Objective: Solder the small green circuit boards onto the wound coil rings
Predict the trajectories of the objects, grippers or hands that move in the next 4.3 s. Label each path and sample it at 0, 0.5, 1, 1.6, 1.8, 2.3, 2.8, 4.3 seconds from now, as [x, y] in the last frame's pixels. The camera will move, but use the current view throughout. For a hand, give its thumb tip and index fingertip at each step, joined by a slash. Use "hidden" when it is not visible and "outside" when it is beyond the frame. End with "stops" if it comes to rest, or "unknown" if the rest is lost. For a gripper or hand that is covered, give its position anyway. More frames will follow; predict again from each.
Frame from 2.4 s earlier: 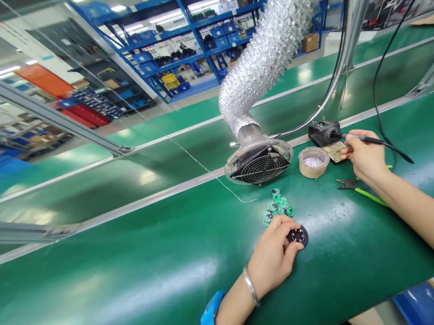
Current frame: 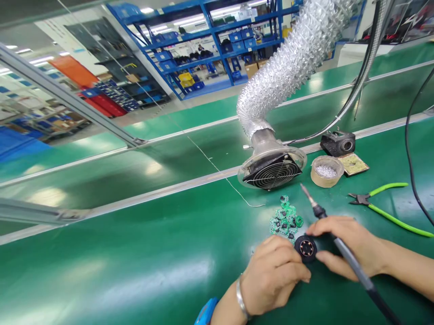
soldering iron: [336, 239] [324, 245] [327, 239] [330, 240] [331, 228] [335, 217] [323, 244] [319, 249]
small green circuit board: hidden hidden hidden hidden [304, 235] [302, 229] [306, 254] hidden
left hand: [298, 266]/[310, 276] [292, 247]/[300, 252] [290, 243]/[292, 240] [291, 250]/[301, 245] [296, 250]/[299, 238] [290, 234]/[291, 224] [301, 259]/[307, 248] [294, 252]/[298, 257]
right hand: [322, 247]/[314, 238] [312, 253]/[308, 253] [321, 249]/[310, 243] [310, 254]/[307, 243] [309, 242]/[309, 226] [308, 241]/[314, 221] [314, 256]/[304, 248] [311, 255]/[297, 258]

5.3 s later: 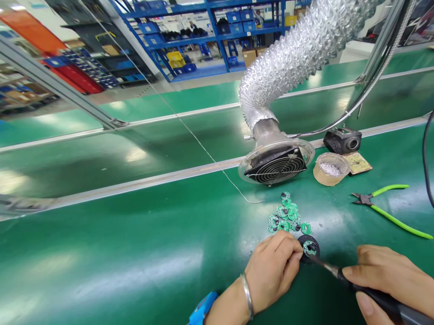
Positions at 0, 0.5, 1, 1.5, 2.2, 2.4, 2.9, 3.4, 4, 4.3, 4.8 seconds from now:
soldering iron: [363, 287] [361, 285] [359, 284] [363, 283] [327, 243] [327, 242] [328, 256] [332, 257] [362, 265] [360, 264] [362, 258]
left hand: [296, 254]/[300, 259] [296, 255]/[300, 258] [296, 254]/[301, 257] [296, 254]/[300, 257] [304, 260]/[308, 261] [304, 257]/[307, 263] [306, 254]/[298, 261] [300, 254]/[298, 262] [298, 255]/[300, 263] stops
right hand: [358, 288]/[345, 280] [355, 281]/[341, 278] [354, 277]/[340, 277] [359, 281]/[345, 278] [314, 243]/[301, 240] [314, 244]/[301, 238] [321, 255]/[302, 253] [325, 256]/[307, 246] [349, 264]/[334, 259] [349, 263]/[334, 260] [357, 261]/[343, 253]

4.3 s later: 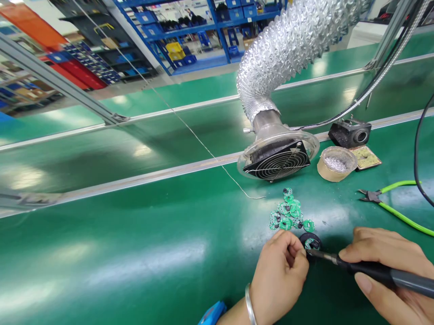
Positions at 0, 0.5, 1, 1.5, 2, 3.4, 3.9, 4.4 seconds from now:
soldering iron: [370, 269] [372, 262] [347, 248] [339, 243] [333, 238] [337, 260] [356, 256] [383, 296]
left hand: [299, 253]/[303, 262] [298, 252]/[301, 260] [320, 259]/[314, 245] [310, 261]/[308, 264] [308, 254]/[306, 263] [306, 256]/[304, 262] [302, 256]/[304, 266] [299, 257]/[304, 265]
right hand: [357, 267]/[341, 264] [366, 265]/[351, 256] [326, 245]/[318, 240] [321, 244]/[309, 233] [323, 245]/[309, 229] [324, 262]/[307, 261] [343, 261]/[327, 249] [371, 292]/[354, 290]

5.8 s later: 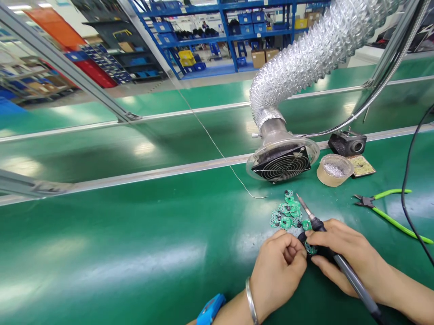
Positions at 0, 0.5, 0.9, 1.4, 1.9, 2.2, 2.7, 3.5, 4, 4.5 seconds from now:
soldering iron: [334, 251] [341, 241] [335, 246] [339, 242] [341, 242] [358, 222] [351, 203] [359, 204] [385, 194] [380, 161]
wound copper coil ring: [311, 248] [317, 246] [311, 248] [313, 246] [241, 216] [233, 216] stops
small green circuit board: [311, 247] [318, 244] [312, 247] [313, 244] [241, 214] [233, 213] stops
left hand: [298, 256]/[303, 261] [307, 251]/[310, 252] [302, 255]/[305, 251] [310, 258]/[316, 259] [240, 220]/[240, 221] [234, 218]/[233, 207] [277, 225]/[280, 205] [296, 222]/[297, 199] [303, 230]/[314, 223] [296, 224]/[307, 214]
right hand: [321, 252]/[307, 245] [327, 251]/[316, 239] [320, 252]/[309, 241] [328, 251]/[312, 236] [329, 238]/[316, 232] [344, 214]/[335, 203] [344, 194]/[335, 189] [344, 193]/[340, 185] [376, 186]/[371, 174] [363, 152]/[367, 148]

